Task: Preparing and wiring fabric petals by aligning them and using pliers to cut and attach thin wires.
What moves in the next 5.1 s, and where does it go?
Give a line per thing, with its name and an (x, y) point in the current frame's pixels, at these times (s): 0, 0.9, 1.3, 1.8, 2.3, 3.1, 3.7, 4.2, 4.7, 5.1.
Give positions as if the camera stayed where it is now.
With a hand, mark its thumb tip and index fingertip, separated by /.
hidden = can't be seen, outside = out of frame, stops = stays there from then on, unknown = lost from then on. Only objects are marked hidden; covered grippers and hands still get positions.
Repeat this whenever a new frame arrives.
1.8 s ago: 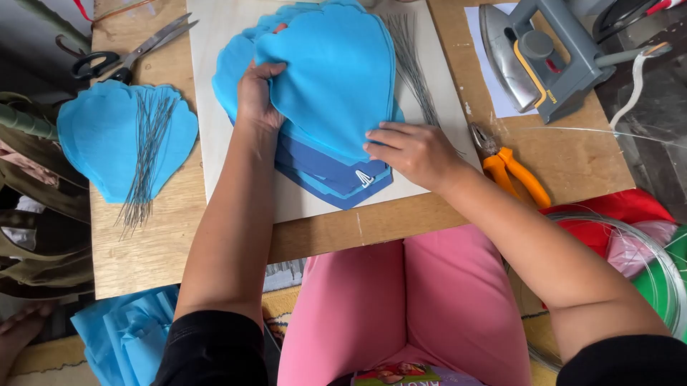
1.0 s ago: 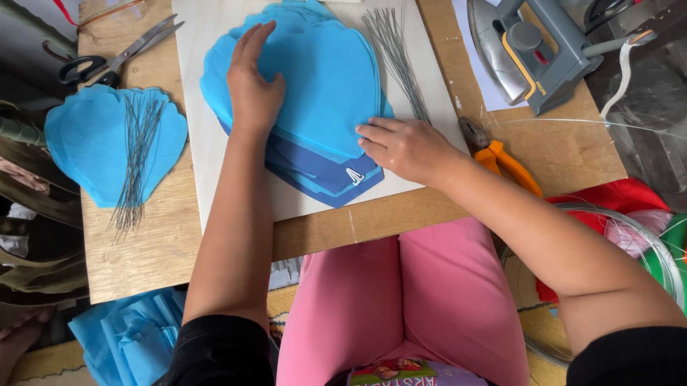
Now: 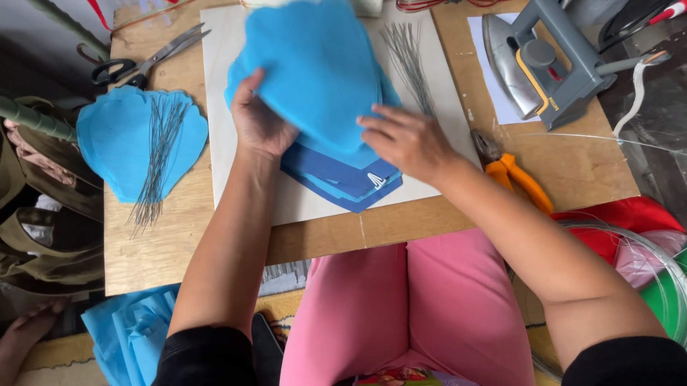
small light blue fabric petal stack: (313, 73) (330, 95) (332, 98) (325, 97) (326, 98) (327, 83) (328, 82) (364, 69) (363, 74) (357, 80)
bundle of thin wires: (411, 71) (411, 71) (411, 71) (411, 71) (427, 74) (348, 77) (342, 92) (393, 180) (397, 182) (400, 184)
left hand: (261, 71)/(288, 52) (305, 64)/(314, 38) (296, 64)/(294, 31) (303, 94)/(299, 94) (305, 113)/(275, 93) (301, 110)/(288, 102) (319, 96)/(292, 87) (334, 122)/(368, 96) (335, 110)/(355, 104) (351, 72)/(364, 49)
right hand: (364, 136)/(365, 139) (375, 163)/(368, 152) (376, 143)/(378, 158) (372, 157)/(368, 159) (425, 104)/(432, 106) (353, 112)/(356, 103) (361, 132)/(357, 112) (342, 122)/(361, 132) (345, 142)/(360, 128) (362, 119)/(369, 123)

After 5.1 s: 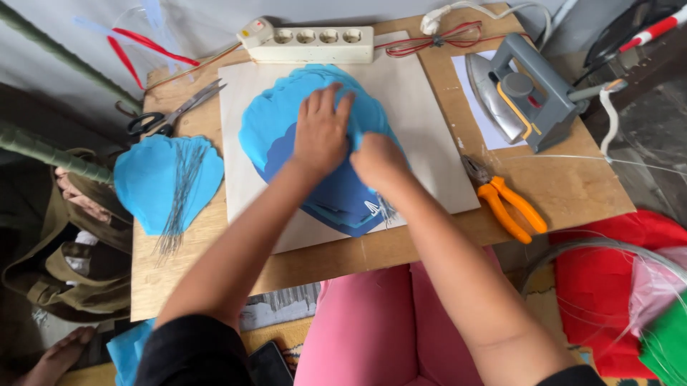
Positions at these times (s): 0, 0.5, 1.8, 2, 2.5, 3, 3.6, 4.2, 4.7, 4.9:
small light blue fabric petal stack: (349, 120) (309, 133) (171, 157) (168, 160) (169, 159) (178, 165) (180, 168) (182, 161) (156, 169) (156, 169)
left hand: (342, 115)/(352, 95) (331, 150)/(325, 149) (165, 175)/(132, 164) (157, 190)/(124, 173) (152, 192)/(128, 187) (166, 187)/(151, 191) (175, 188)/(144, 185) (200, 174)/(165, 150) (263, 121)/(255, 107) (245, 130)/(235, 113)
right hand: (356, 153)/(363, 156) (356, 216)/(345, 198) (388, 198)/(380, 183) (388, 198)/(380, 183) (389, 198)/(381, 183) (389, 200)/(381, 184) (388, 199)/(381, 183) (412, 184)/(407, 174) (354, 134)/(356, 115) (317, 134)/(320, 92)

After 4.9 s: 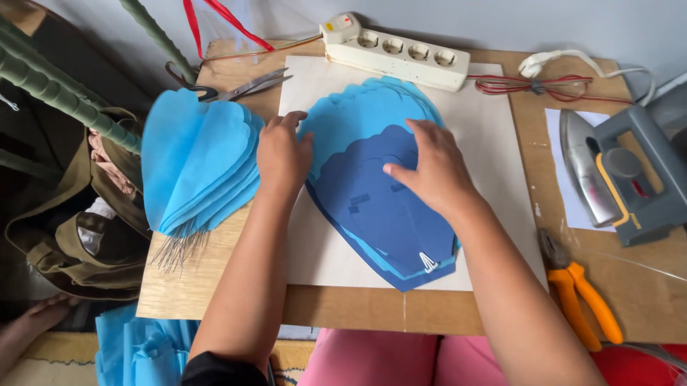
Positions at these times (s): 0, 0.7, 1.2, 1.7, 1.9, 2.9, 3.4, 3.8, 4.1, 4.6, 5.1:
dark blue petal templates with white clip: (384, 197) (391, 202) (460, 284) (457, 325) (459, 324) (450, 329) (408, 190) (394, 259) stops
large light blue fabric petal stack: (363, 116) (363, 116) (363, 116) (373, 165) (376, 164) (380, 152) (319, 99) (285, 92) (313, 89) (409, 169) (390, 179)
left hand: (306, 137)/(301, 116) (313, 150)/(301, 123) (379, 170)/(387, 151) (374, 272)/(424, 208) (378, 273)/(425, 211) (390, 180)/(388, 174) (311, 109)/(298, 102) (294, 95)/(281, 92) (318, 52)/(293, 57) (423, 217)/(419, 219) (386, 238)/(398, 237)
right hand: (392, 169)/(409, 122) (392, 183)/(400, 125) (540, 315)/(505, 286) (523, 338)/(509, 335) (520, 342)/(509, 342) (509, 353)/(493, 340) (443, 171)/(474, 137) (356, 265)/(354, 209) (363, 265)/(360, 219) (410, 162)/(400, 150) (444, 136)/(436, 115)

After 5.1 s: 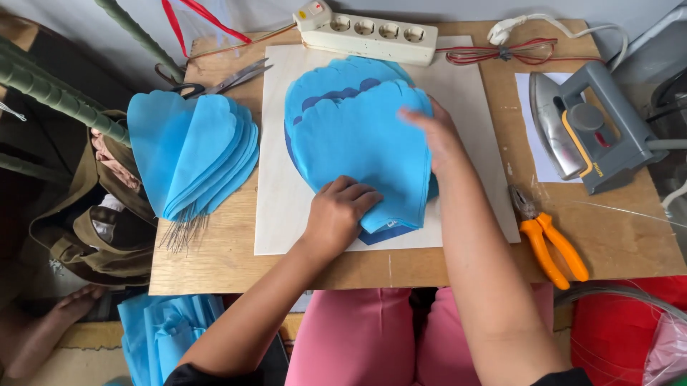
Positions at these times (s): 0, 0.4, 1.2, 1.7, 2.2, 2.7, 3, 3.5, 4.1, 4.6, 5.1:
large light blue fabric petal stack: (367, 150) (373, 134) (365, 148) (364, 139) stops
left hand: (365, 202)/(376, 200) (369, 217)/(381, 193) (361, 145)/(346, 108) (288, 121)/(289, 102) (296, 131)/(293, 109) (294, 139)/(290, 119) (294, 145)/(291, 136) stops
right hand: (411, 105)/(404, 87) (410, 99)/(414, 75) (359, 129)/(365, 96) (369, 223)/(372, 206) (370, 212)/(372, 203) (362, 212)/(368, 198) (322, 144)/(324, 145) (319, 119)/(309, 117) stops

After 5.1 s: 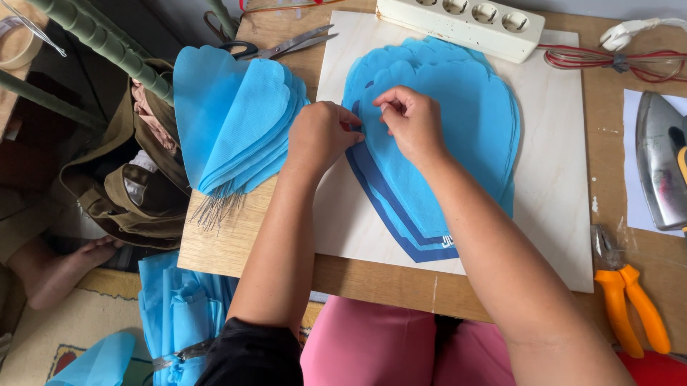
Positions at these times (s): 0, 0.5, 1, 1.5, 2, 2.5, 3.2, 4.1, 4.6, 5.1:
left hand: (356, 140)/(355, 123) (355, 140)/(356, 123) (355, 138)/(351, 116) (363, 141)/(360, 124) (358, 124)/(358, 127) (353, 127)/(356, 128) (358, 133)/(356, 130) (355, 127)/(355, 127) (354, 131)/(357, 130) (362, 124)/(358, 133)
right hand: (386, 109)/(376, 105) (385, 109)/(376, 105) (385, 110)/(376, 105) (386, 109)/(377, 105) (386, 110)/(377, 106) (386, 110)/(377, 106) (386, 110)/(376, 105) (386, 109)/(377, 105) (432, 70)/(417, 73) (420, 76)/(408, 83)

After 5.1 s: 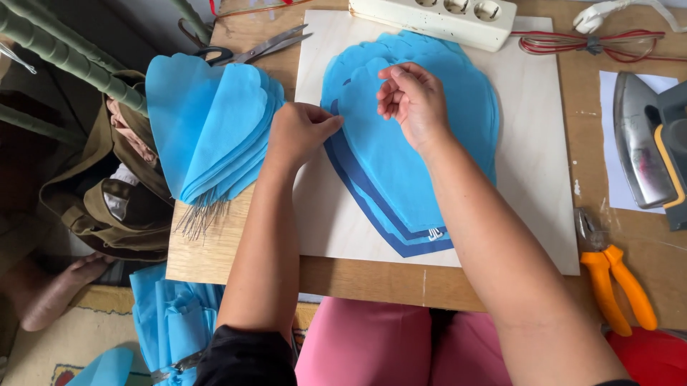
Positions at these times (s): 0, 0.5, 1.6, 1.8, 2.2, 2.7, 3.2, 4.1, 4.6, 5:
left hand: (339, 122)/(336, 131) (332, 136)/(339, 132) (335, 125)/(331, 125) (333, 128)/(332, 132) (332, 132)/(335, 134) (329, 131)/(337, 127) (334, 133)/(338, 131) (321, 91)/(307, 112) (394, 148)/(401, 115) (380, 140)/(379, 110)
right hand: (392, 70)/(381, 78) (387, 72)/(376, 81) (386, 75)/(375, 84) (386, 74)/(375, 83) (386, 75)/(375, 85) (385, 74)/(374, 84) (384, 75)/(375, 84) (406, 64)/(396, 65) (469, 217)/(465, 213) (424, 224)/(429, 219)

